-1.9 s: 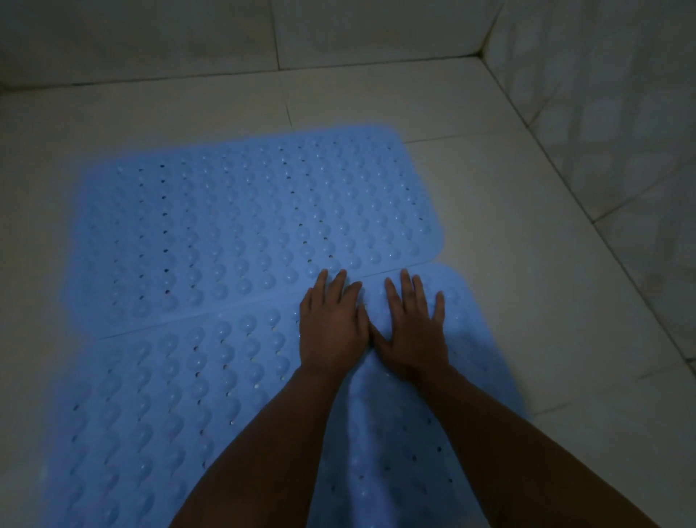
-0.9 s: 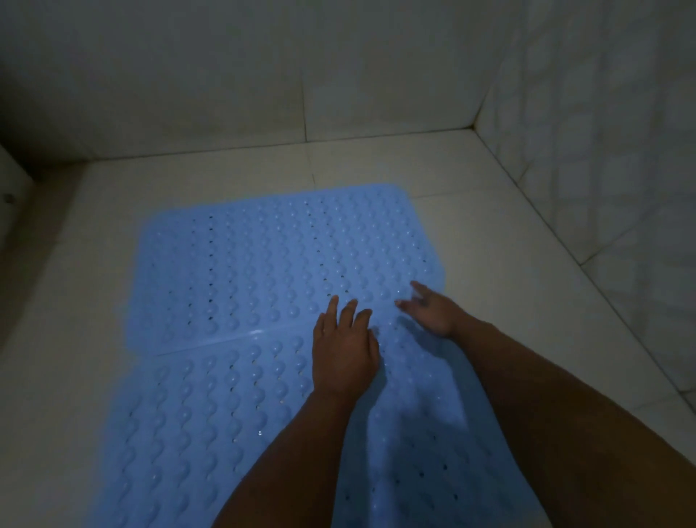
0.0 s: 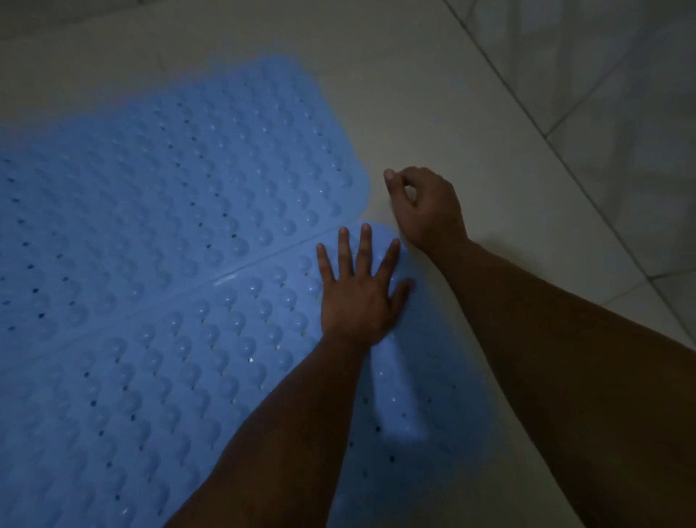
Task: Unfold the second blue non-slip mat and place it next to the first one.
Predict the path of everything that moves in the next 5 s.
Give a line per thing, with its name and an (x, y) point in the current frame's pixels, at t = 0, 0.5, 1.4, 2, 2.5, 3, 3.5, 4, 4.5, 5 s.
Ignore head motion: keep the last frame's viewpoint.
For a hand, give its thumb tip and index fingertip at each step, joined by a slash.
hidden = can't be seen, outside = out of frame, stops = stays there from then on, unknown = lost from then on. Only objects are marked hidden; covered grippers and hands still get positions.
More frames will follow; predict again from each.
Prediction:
left hand: (406, 282)/(391, 243) (405, 271)/(389, 241) (287, 308)/(289, 288) (373, 306)/(347, 266) (384, 313)/(350, 269) (264, 302)/(274, 284) (214, 314)/(219, 302) (226, 317)/(230, 298) (290, 335)/(265, 298) (303, 340)/(267, 294)
right hand: (392, 172)/(397, 193) (402, 172)/(402, 195) (320, 309)/(359, 250) (350, 227)/(355, 230) (375, 229)/(376, 233) (301, 277)/(306, 266) (261, 353)/(288, 298) (258, 350)/(287, 295) (286, 252)/(280, 243) (292, 263)/(288, 251)

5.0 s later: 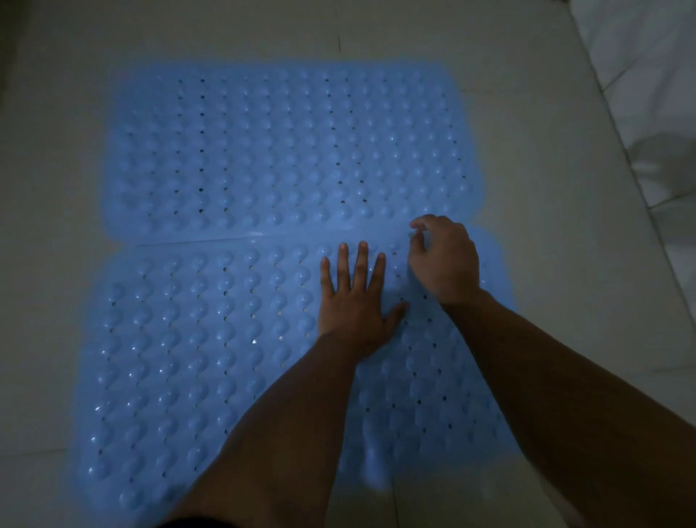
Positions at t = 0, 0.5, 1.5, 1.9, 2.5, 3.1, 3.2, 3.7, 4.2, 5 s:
left hand: (402, 302)/(378, 256) (299, 287)/(300, 267) (257, 279)/(256, 255) (329, 312)/(307, 267) (335, 313)/(313, 265) (189, 296)/(187, 272) (185, 291)/(181, 268) (166, 292)/(162, 269) (233, 305)/(224, 274) (265, 317)/(237, 274)
right hand: (417, 236)/(413, 226) (315, 296)/(320, 276) (295, 304)/(307, 271) (328, 245)/(328, 229) (328, 235)/(328, 227) (208, 336)/(230, 286) (203, 335)/(231, 285) (194, 343)/(226, 286) (236, 262)/(251, 245) (260, 232)/(267, 228)

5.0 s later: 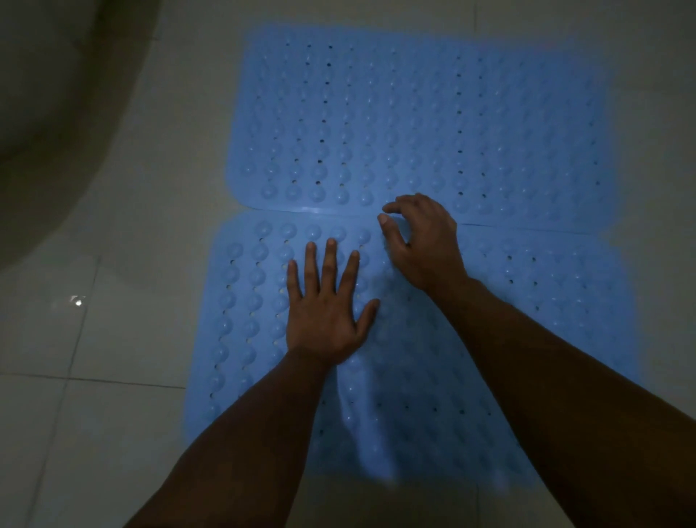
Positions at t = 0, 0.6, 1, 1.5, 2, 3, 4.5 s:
left hand: (372, 299)/(349, 252) (256, 261)/(253, 246) (224, 270)/(222, 249) (224, 276)/(218, 253) (224, 280)/(219, 255) (313, 306)/(291, 261) (137, 275)/(138, 256)
right hand: (386, 214)/(388, 211) (280, 283)/(291, 254) (275, 309)/(292, 266) (277, 307)/(293, 267) (280, 302)/(286, 264) (328, 220)/(319, 211) (179, 351)/(214, 290)

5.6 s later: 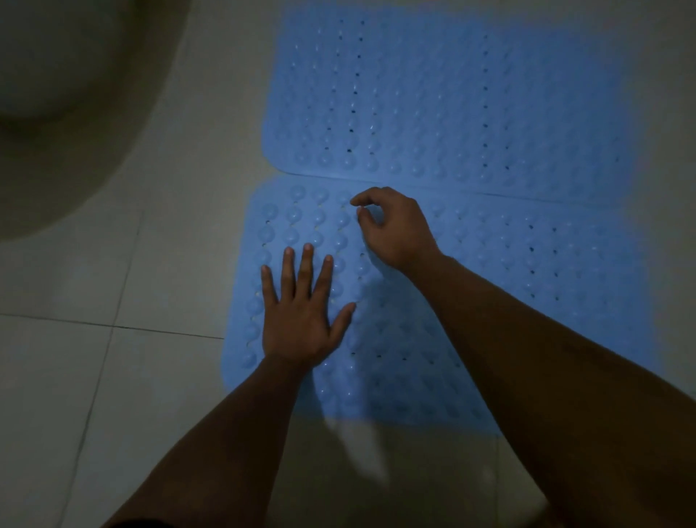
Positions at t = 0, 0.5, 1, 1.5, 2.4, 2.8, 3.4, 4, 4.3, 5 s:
left hand: (348, 306)/(323, 257) (347, 304)/(324, 257) (310, 268)/(306, 245) (312, 252)/(305, 231) (379, 273)/(375, 247) (449, 317)/(437, 272) (459, 322)/(445, 269) (436, 277)/(431, 251) (432, 285)/(427, 252) (459, 269)/(454, 238)
right hand: (360, 211)/(354, 205) (374, 209)/(365, 203) (339, 294)/(350, 262) (332, 310)/(354, 265) (440, 244)/(436, 240) (480, 258)/(474, 256) (485, 270)/(477, 268) (455, 316)/(479, 281) (453, 316)/(480, 279) (492, 298)/(490, 265)

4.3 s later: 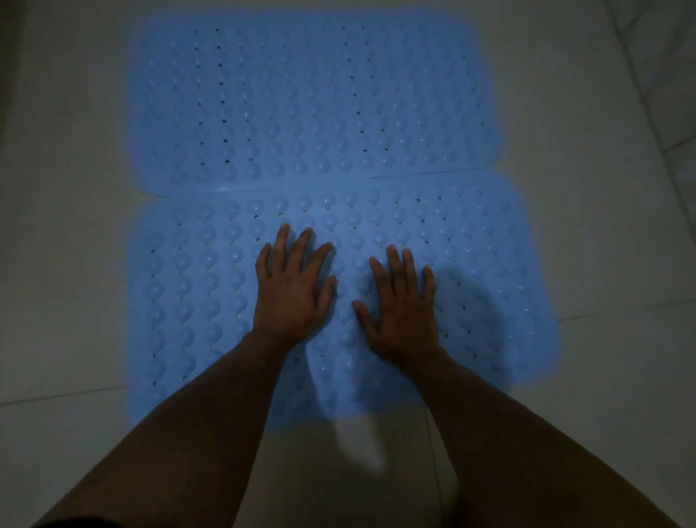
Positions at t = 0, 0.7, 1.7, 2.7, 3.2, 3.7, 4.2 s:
left hand: (330, 277)/(322, 246) (350, 255)/(341, 227) (486, 317)/(457, 261) (446, 264)/(435, 247) (463, 263)/(452, 245) (440, 271)/(431, 255) (487, 316)/(475, 281)
right hand: (360, 301)/(379, 260) (385, 276)/(384, 245) (490, 235)/(485, 230) (459, 298)/(479, 263) (490, 310)/(509, 283) (475, 318)/(513, 283) (526, 252)/(530, 259)

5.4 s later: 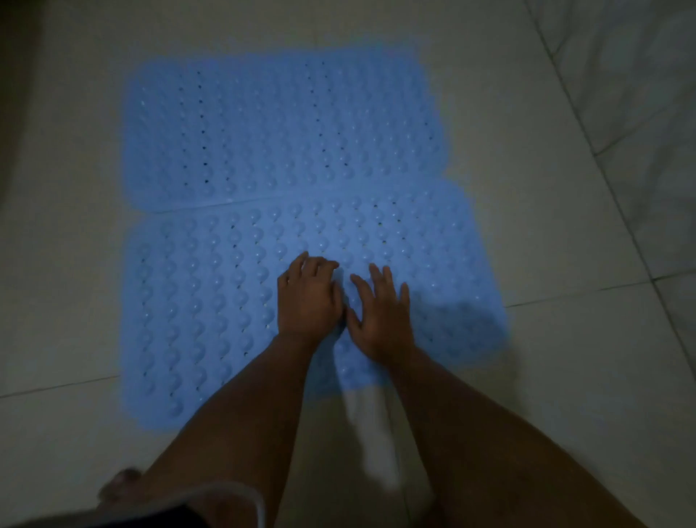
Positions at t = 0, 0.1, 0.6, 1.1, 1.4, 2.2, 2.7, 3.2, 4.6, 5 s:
left hand: (333, 285)/(332, 269) (326, 287)/(324, 268) (313, 283)/(312, 266) (308, 311)/(305, 289) (341, 329)/(326, 296) (354, 337)/(328, 291) (228, 318)/(228, 296) (228, 308)/(217, 280) (271, 344)/(245, 306) (183, 317)/(189, 298)
right hand: (349, 309)/(358, 281) (341, 316)/(355, 282) (339, 314)/(357, 281) (344, 285)/(356, 277) (350, 254)/(355, 251) (357, 266)/(355, 264) (247, 346)/(259, 308) (244, 348)/(262, 307) (278, 269)/(274, 266) (230, 289)/(227, 284)

